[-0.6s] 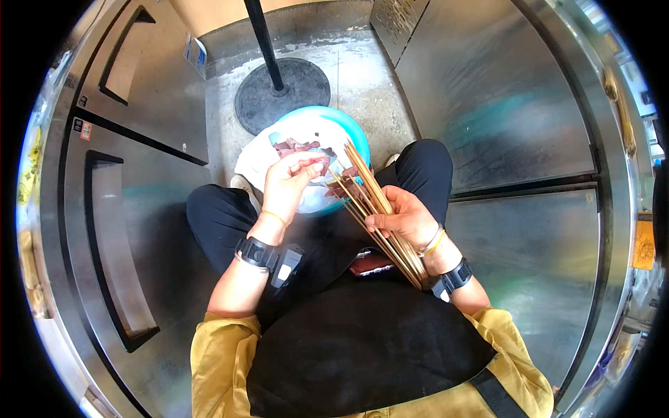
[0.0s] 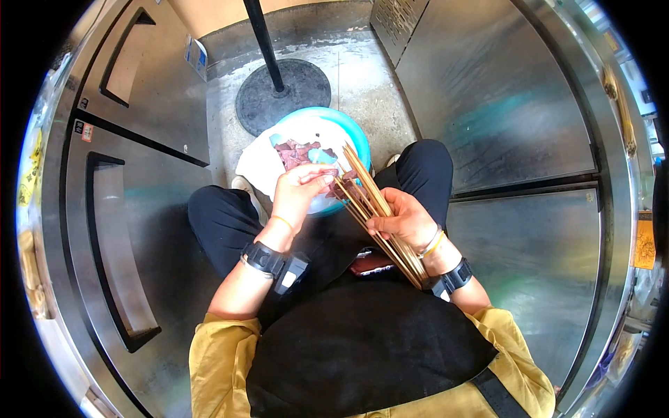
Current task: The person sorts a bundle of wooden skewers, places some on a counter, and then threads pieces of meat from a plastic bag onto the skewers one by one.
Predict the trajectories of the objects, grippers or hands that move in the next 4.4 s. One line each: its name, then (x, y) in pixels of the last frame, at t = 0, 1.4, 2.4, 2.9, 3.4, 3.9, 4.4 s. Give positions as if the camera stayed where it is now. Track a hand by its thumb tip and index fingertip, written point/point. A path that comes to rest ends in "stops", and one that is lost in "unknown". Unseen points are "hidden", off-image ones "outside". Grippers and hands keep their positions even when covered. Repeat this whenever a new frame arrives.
piece of raw meat: hidden hidden (320, 158) (313, 150) (323, 144) (328, 148) (346, 168)
left hand: (330, 179)/(332, 168) (297, 149)/(296, 147) (318, 168)/(319, 154) (311, 157)/(311, 148) (320, 148)/(325, 143) (326, 153)/(328, 145) (337, 172)/(340, 164)
right hand: (369, 224)/(370, 210) (380, 216)/(378, 204) (370, 219)/(374, 206) (373, 217)/(374, 207) stops

